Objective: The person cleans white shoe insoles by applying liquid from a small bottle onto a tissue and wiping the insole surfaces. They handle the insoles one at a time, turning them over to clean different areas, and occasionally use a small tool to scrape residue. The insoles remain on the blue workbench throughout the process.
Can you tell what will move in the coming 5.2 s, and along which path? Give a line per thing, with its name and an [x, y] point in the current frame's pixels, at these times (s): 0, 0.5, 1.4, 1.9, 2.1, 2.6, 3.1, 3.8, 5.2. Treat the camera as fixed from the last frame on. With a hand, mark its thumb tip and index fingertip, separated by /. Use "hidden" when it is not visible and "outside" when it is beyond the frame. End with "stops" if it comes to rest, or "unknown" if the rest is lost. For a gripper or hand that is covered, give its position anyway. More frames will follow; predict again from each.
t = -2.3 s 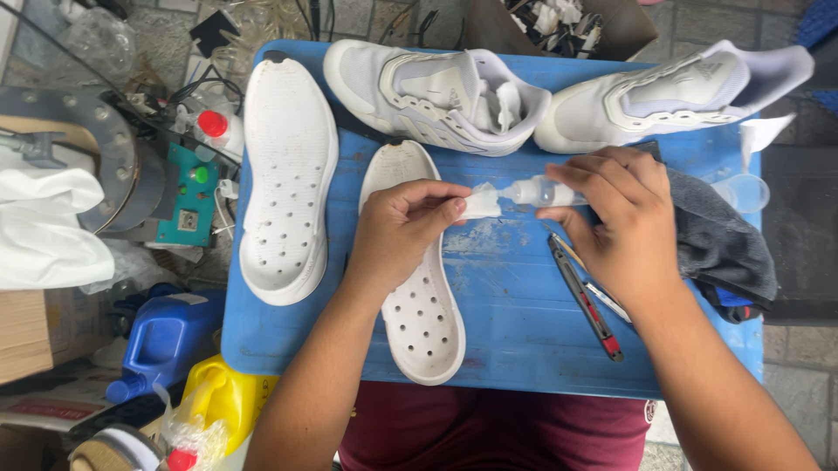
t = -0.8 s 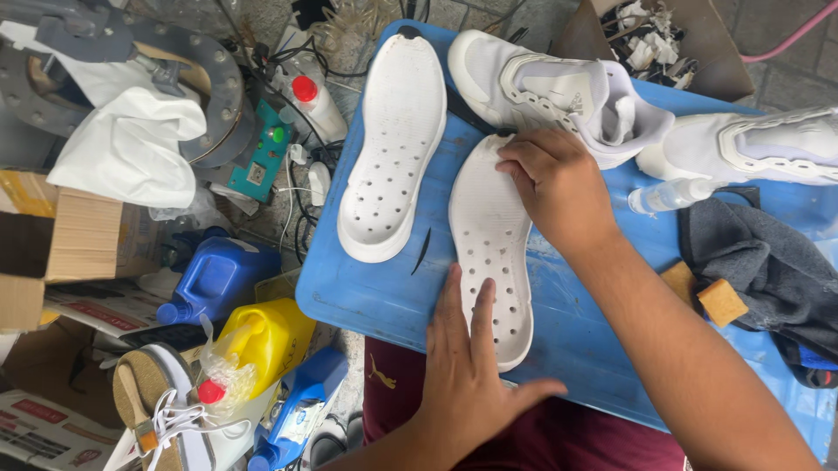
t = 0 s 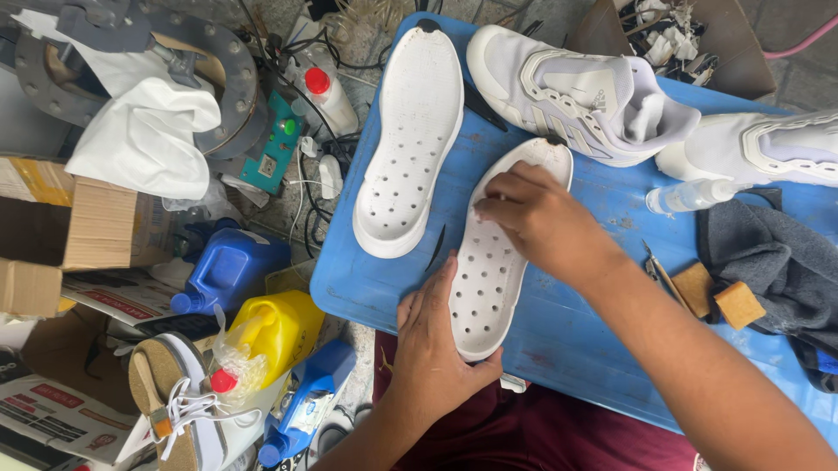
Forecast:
white perforated shoe sole: [498, 251] [502, 253] [502, 244] [508, 245] [505, 244] [503, 236] [504, 228] [506, 228] [512, 282]
small white tissue: [479, 209] [486, 200] hidden hidden hidden hidden hidden hidden [608, 256]
left hand: [496, 349]/[446, 260] [495, 353]/[450, 256] [496, 350]/[438, 252] [501, 349]/[443, 254] [503, 350]/[442, 254] [481, 336]/[440, 243] [466, 335]/[449, 241] [469, 336]/[448, 237] [539, 175]/[526, 172]
right hand: [505, 225]/[484, 216] [499, 206]/[493, 203] [478, 262]/[476, 252] [489, 254]/[486, 243] [484, 236]/[485, 228] [501, 245]/[503, 232] [522, 263]/[509, 252] [510, 259]/[502, 246] [611, 274]/[624, 263]

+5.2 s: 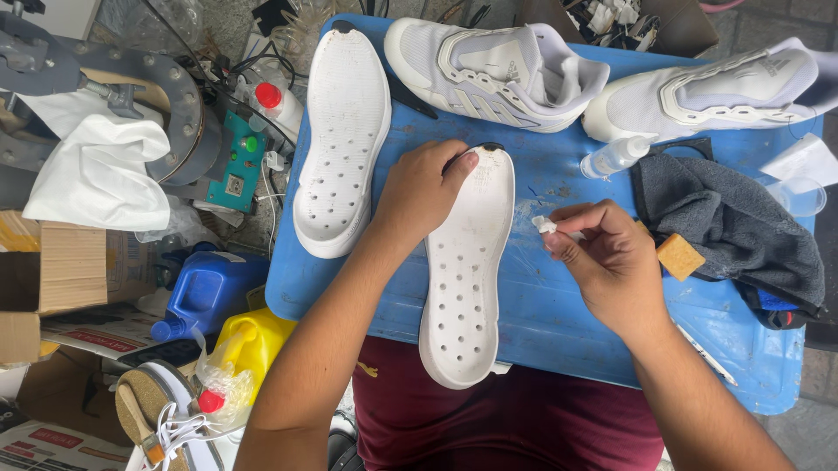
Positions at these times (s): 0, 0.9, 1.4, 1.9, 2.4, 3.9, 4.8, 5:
white perforated shoe sole: [466, 264] [420, 273] [422, 168] [448, 176] [444, 169] [469, 251] stops
small white tissue: [545, 225] [524, 228] [510, 218] hidden hidden [536, 201] [259, 190] hidden
left hand: [473, 157]/[464, 156] [397, 378]/[318, 258] [476, 208]/[419, 120] [513, 213]/[460, 120] [500, 205]/[476, 163] [503, 326]/[521, 306] [275, 197]/[244, 175] [414, 149]/[390, 132]
right hand: [550, 242]/[560, 230] [518, 235]/[531, 229] [513, 224]/[519, 216] [523, 238]/[508, 226] [526, 237]/[503, 221] [547, 220]/[550, 206] [605, 193]/[664, 143] [590, 194]/[631, 135]

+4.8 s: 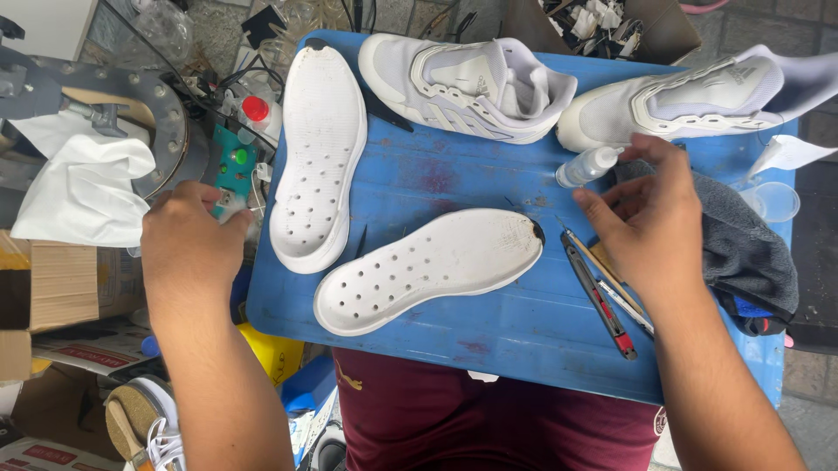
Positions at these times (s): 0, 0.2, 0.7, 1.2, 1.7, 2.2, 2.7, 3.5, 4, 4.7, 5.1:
small clear squeeze bottle: [587, 166] [587, 166] [587, 166] [587, 166] [587, 166] [587, 166] [587, 166] [571, 189] stops
small white tissue: hidden hidden [560, 110] [601, 203] [568, 229] [568, 229] [526, 215] [519, 206] [520, 205] [518, 202] [515, 200]
left hand: [248, 212]/[216, 192] [378, 161]/[352, 145] [549, 96]/[532, 98] [585, 206]/[566, 203] [550, 227]/[570, 208] [564, 236]/[559, 224] [526, 214]/[523, 201] [512, 216]/[509, 204] [512, 217]/[511, 202] [508, 216]/[509, 196] [506, 216]/[505, 192]
right hand: [579, 195]/[635, 143] [566, 196]/[604, 134] [592, 203]/[655, 131] [588, 225]/[593, 199] [588, 230]/[590, 216] [581, 237]/[577, 228] [596, 191]/[651, 165] [574, 198]/[581, 171] [589, 193]/[577, 170] [598, 197]/[576, 175] [597, 200]/[576, 173]

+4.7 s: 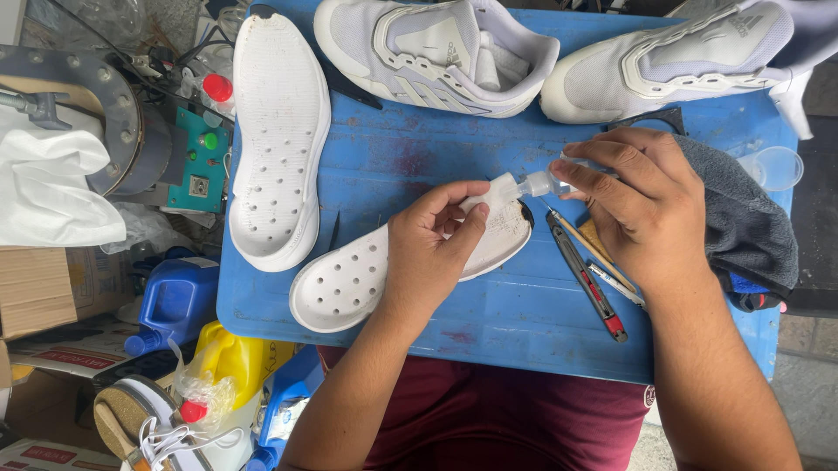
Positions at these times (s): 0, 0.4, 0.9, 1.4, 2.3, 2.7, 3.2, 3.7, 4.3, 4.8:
white perforated shoe sole: [382, 262] [382, 262] [382, 262] [382, 262] [382, 262] [382, 262] [411, 264] [342, 228] [358, 165] [398, 139]
small clear squeeze bottle: [553, 182] [553, 182] [551, 183] [557, 173] [546, 128] stops
small white tissue: [498, 194] [494, 192] [498, 194] [494, 192] [504, 184] [526, 198] [568, 206] [497, 215] [470, 214] hidden
left hand: [487, 210]/[488, 188] [485, 210]/[483, 184] [489, 210]/[488, 183] [485, 209]/[484, 184] [495, 267]/[486, 184] [501, 273]/[493, 202] [358, 348]/[309, 262] [325, 298]/[215, 155] [421, 223]/[368, 130] [455, 213]/[377, 100]
right hand: [583, 185]/[558, 164] [583, 188]/[559, 161] [574, 189]/[551, 164] [555, 199]/[568, 159] [540, 202]/[531, 191] [549, 192]/[550, 196] [574, 197]/[587, 205] [509, 230]/[512, 220] [480, 227]/[470, 209] [482, 237]/[461, 221]

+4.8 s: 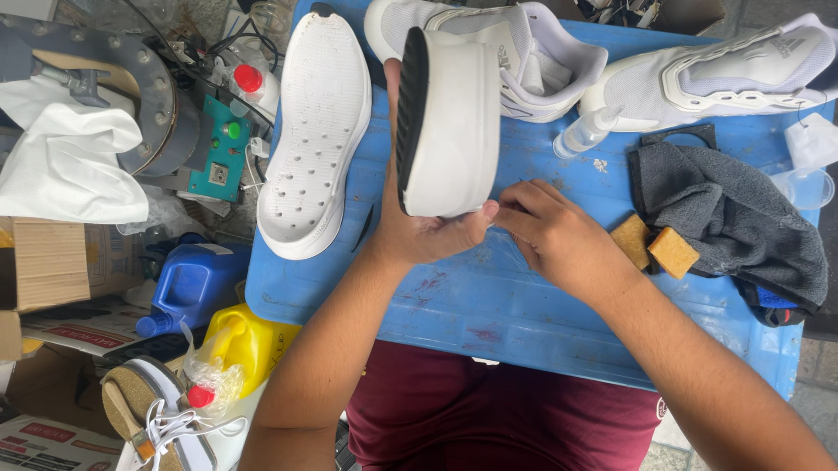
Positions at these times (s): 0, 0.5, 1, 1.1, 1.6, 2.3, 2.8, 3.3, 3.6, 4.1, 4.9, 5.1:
white perforated shoe sole: [452, 128] [450, 155] [453, 170] [456, 167] [463, 164] [435, 148] [446, 159] [438, 165] [441, 178] [445, 181] [426, 183] [432, 206]
small white tissue: hidden hidden hidden hidden hidden hidden [492, 227] [490, 203] [511, 213] [503, 213] [490, 213] [487, 194]
left hand: [497, 205]/[434, 90] [497, 206]/[454, 108] [494, 209]/[449, 111] [495, 209]/[446, 109] [494, 208]/[442, 106] [491, 208]/[432, 100] [490, 208]/[426, 96] [488, 210]/[416, 101] [488, 212]/[413, 101] [490, 214]/[410, 104] [488, 215]/[399, 104] [493, 215]/[402, 105]
right hand: [511, 234]/[492, 217] [514, 234]/[497, 217] [519, 218]/[498, 200] [505, 203]/[505, 183] [515, 236]/[498, 220] [508, 224]/[493, 211] [517, 240]/[497, 223] [496, 213]/[502, 204] [491, 210]/[499, 201] [492, 210]/[498, 200] [495, 223]/[499, 216] [496, 203]/[498, 197]

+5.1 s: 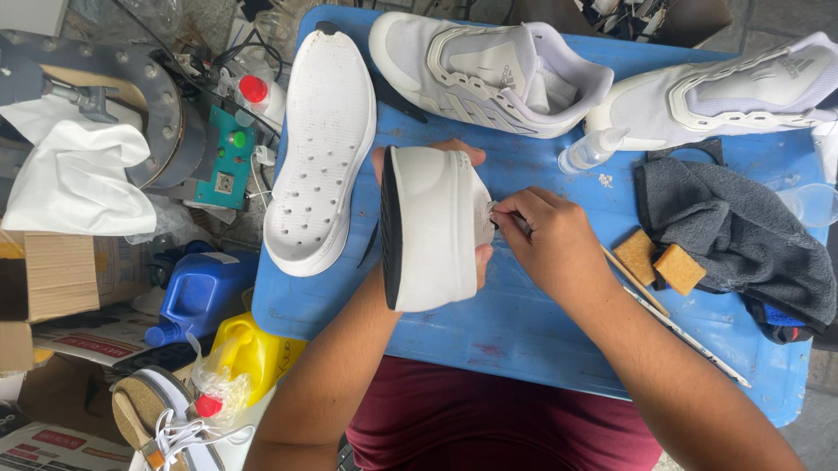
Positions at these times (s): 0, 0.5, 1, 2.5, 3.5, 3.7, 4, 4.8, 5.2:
white perforated shoe sole: [436, 225] [423, 219] [443, 255] [434, 246] [425, 241] [416, 228] [408, 216] [407, 199] [390, 172]
small white tissue: [491, 209] [496, 203] [509, 226] [500, 237] [486, 244] [484, 239] [482, 231] [477, 209] [480, 205]
left hand: [497, 235]/[405, 130] [483, 243]/[375, 136] [502, 263]/[396, 160] [503, 253]/[432, 144] [495, 252]/[434, 151] [489, 248]/[434, 154] [485, 237]/[433, 151] [471, 234]/[440, 153] [451, 218]/[420, 134]
right hand: [500, 218]/[502, 212] [504, 203]/[508, 200] [512, 234]/[520, 231] [510, 245]/[509, 236] [492, 251]/[493, 242] [505, 227]/[505, 222] [498, 235]/[501, 233] [483, 216]/[486, 211] [489, 210]/[490, 203]

